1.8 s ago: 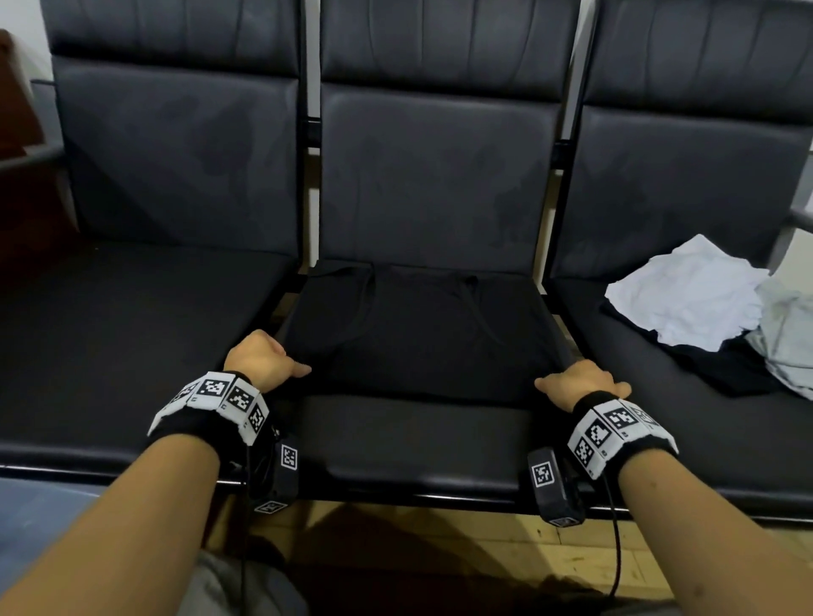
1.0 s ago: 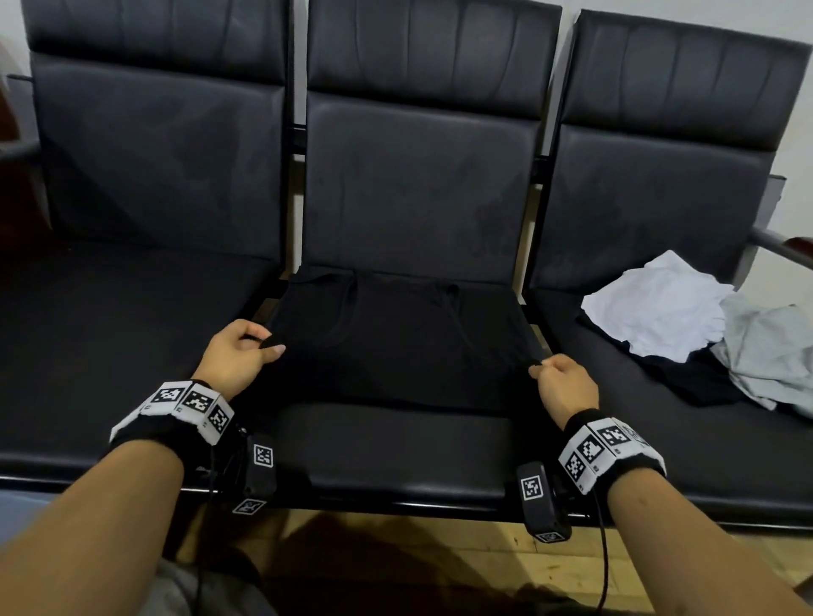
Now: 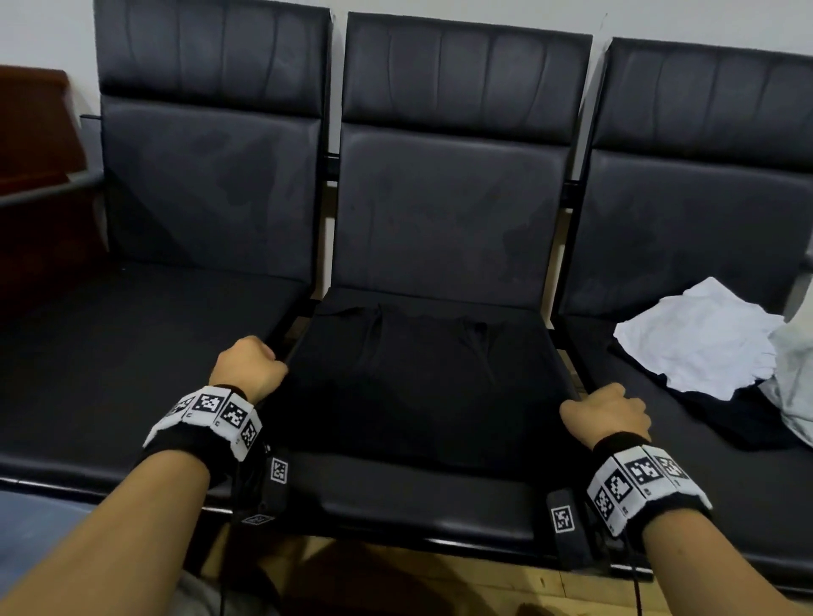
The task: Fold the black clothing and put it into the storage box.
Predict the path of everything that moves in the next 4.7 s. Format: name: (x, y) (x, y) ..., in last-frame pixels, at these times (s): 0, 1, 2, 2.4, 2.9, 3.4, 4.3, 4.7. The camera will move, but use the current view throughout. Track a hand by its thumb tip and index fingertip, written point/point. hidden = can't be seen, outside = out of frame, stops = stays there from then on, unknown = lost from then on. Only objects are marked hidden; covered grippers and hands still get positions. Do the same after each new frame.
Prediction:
black tank top: (422, 390) (424, 392) (424, 392) (424, 392) (427, 390) (425, 390) (432, 389) (443, 418)
left hand: (281, 371)/(274, 364) (355, 319)/(347, 297) (371, 326)/(343, 299) (327, 300)/(316, 317) (298, 397)/(272, 395) (280, 421)/(260, 422) (281, 386)/(285, 382) (276, 355)/(261, 364)
right hand: (570, 411)/(609, 401) (464, 369)/(469, 360) (463, 371)/(469, 363) (493, 369)/(490, 363) (571, 432)/(601, 447) (574, 443)/(585, 453) (585, 424)/(572, 409) (625, 388)/(619, 387)

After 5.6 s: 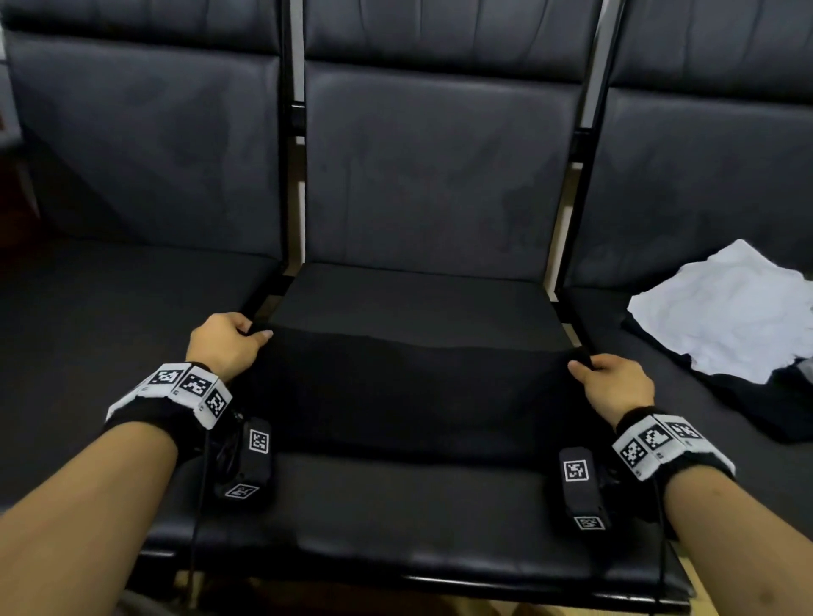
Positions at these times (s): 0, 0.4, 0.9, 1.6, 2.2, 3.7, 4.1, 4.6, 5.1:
black tank top: (417, 396) (428, 398) (415, 393) (407, 399) (434, 398) (451, 372) (491, 395) (504, 395) (471, 390)
left hand: (269, 329)/(253, 331) (292, 317)/(278, 312) (423, 420)/(396, 365) (303, 371)/(245, 353) (303, 372)/(258, 370) (393, 365)/(430, 324) (376, 350)/(390, 352) (467, 377)/(440, 388) (405, 356)/(375, 347)
right hand: (572, 360)/(583, 363) (578, 336)/(584, 333) (429, 404)/(453, 368) (423, 344)/(436, 326) (372, 349)/(380, 335) (448, 330)/(437, 321) (544, 354)/(543, 350) (576, 361)/(578, 347) (543, 366)/(546, 348)

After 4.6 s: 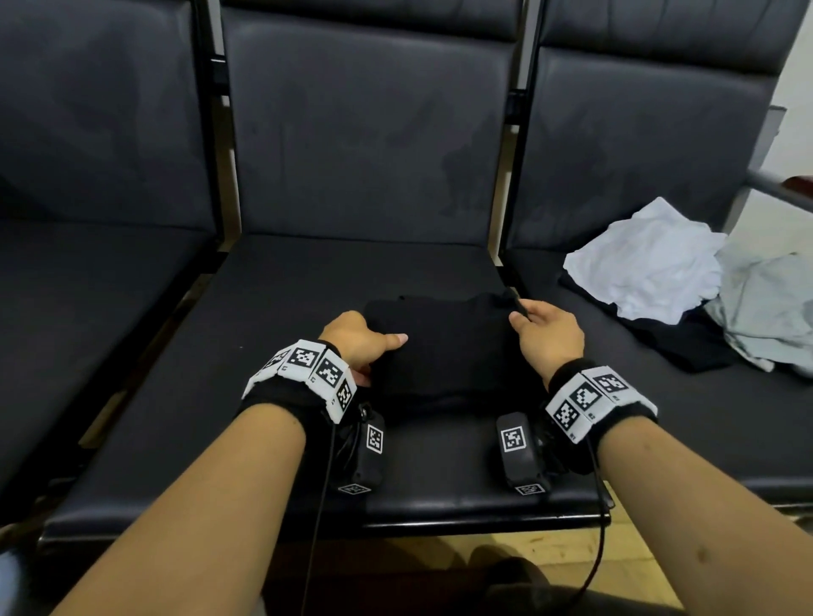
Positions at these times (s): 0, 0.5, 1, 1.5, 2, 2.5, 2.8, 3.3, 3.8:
black tank top: (447, 351) (415, 348) (378, 351) (381, 351) (381, 351) (375, 353) (375, 350) (319, 314) outside
left hand: (410, 336)/(384, 349) (348, 320)/(317, 314) (316, 318)/(267, 321) (394, 367)/(372, 309) (387, 372)/(358, 310) (330, 328)/(287, 340) (336, 314)/(298, 319) (234, 269)/(222, 288) outside
right hand: (513, 313)/(515, 300) (484, 321)/(487, 304) (448, 315)/(471, 311) (381, 334)/(375, 310) (404, 342)/(422, 314) (417, 336)/(446, 346) (421, 318)/(452, 320) (399, 274)/(405, 275) outside

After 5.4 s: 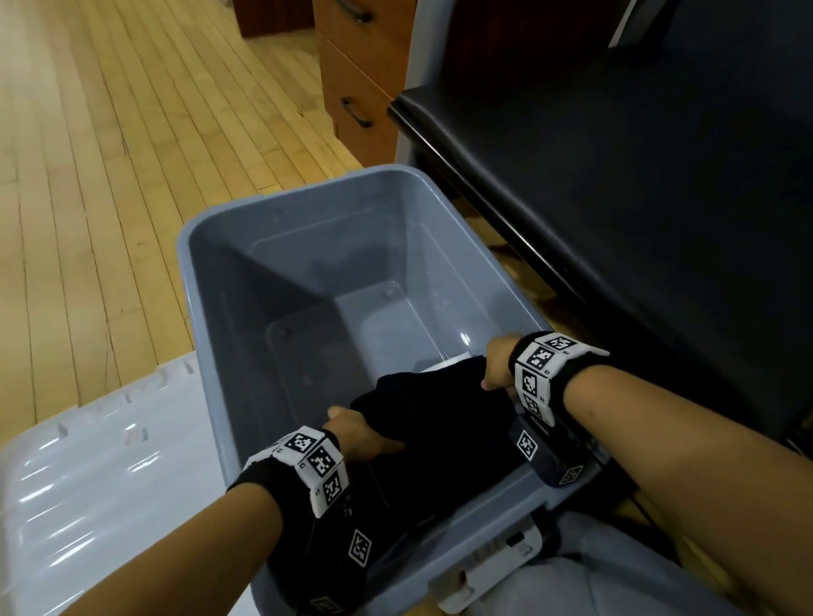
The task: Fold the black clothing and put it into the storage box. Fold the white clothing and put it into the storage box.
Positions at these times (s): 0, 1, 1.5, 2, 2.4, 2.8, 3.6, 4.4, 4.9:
left hand: (402, 445)/(340, 423) (435, 448)/(411, 343) (788, 231)/(711, 140) unknown
right hand: (486, 385)/(495, 376) (468, 352)/(469, 363) outside unknown

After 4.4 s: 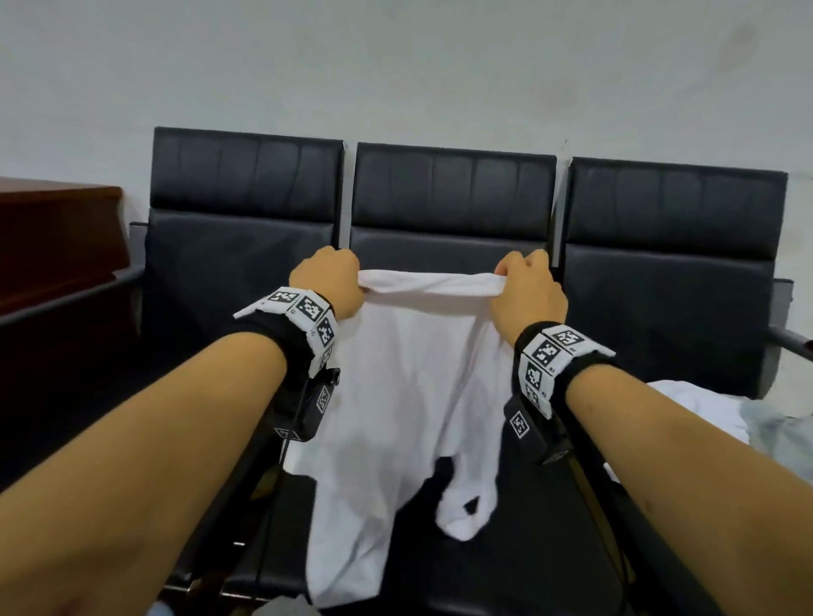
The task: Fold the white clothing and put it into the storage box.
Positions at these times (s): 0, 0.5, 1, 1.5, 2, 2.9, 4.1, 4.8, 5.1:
white tank top: (404, 400) (431, 361) (427, 392) (439, 391) (427, 341) (458, 287) (459, 215) (447, 349) (435, 378)
left hand: (356, 284)/(354, 287) (355, 274)/(357, 288) (409, 266)/(408, 270) (467, 304)/(453, 302) (331, 289)/(325, 291) (350, 134)/(320, 122) (360, 143)/(352, 122) (263, 101)/(271, 79) (339, 247)/(331, 244)
right hand: (511, 286)/(502, 275) (493, 309)/(516, 285) (444, 329)/(457, 336) (457, 257)/(447, 260) (548, 211)/(543, 236) (561, 195)/(649, 154) (609, 183)/(615, 148) (663, 130)/(728, 56) (532, 253)/(559, 220)

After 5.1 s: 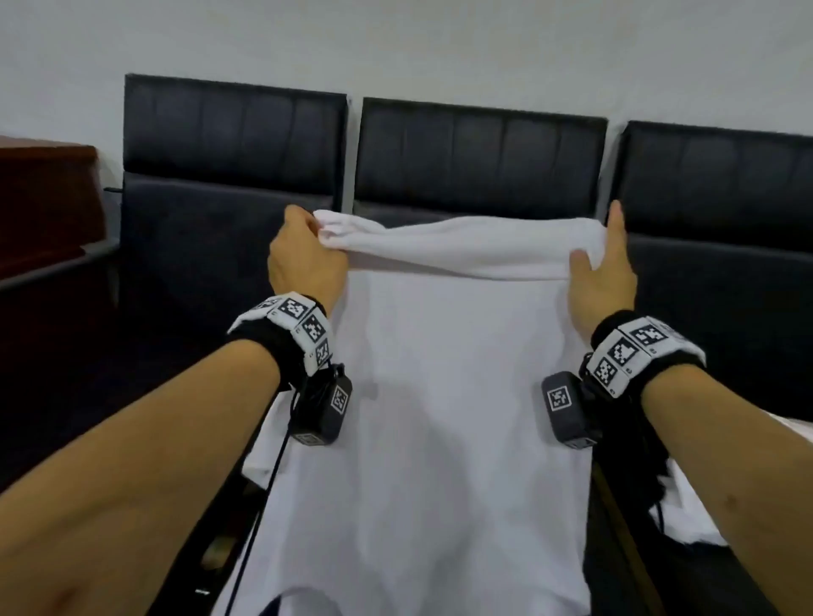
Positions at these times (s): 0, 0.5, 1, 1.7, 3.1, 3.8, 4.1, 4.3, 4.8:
white tank top: (447, 413) (418, 511) (418, 511) (408, 504) (452, 347) (456, 327) (461, 327) (462, 307) (485, 365)
left hand: (329, 234)/(319, 229) (340, 418)/(322, 407) (290, 568)/(271, 577) (295, 561)/(293, 571) (339, 129)/(353, 133) (328, 8)/(336, 28) outside/(321, 10) outside (398, 144)/(348, 125)
right hand: (581, 249)/(621, 205) (504, 405)/(502, 402) (463, 580)/(466, 606) (459, 581)/(457, 595) (618, 134)/(599, 133) (703, 72)/(658, 102) (698, 77)/(666, 95) (737, 42)/(707, 107) (708, 115)/(687, 132)

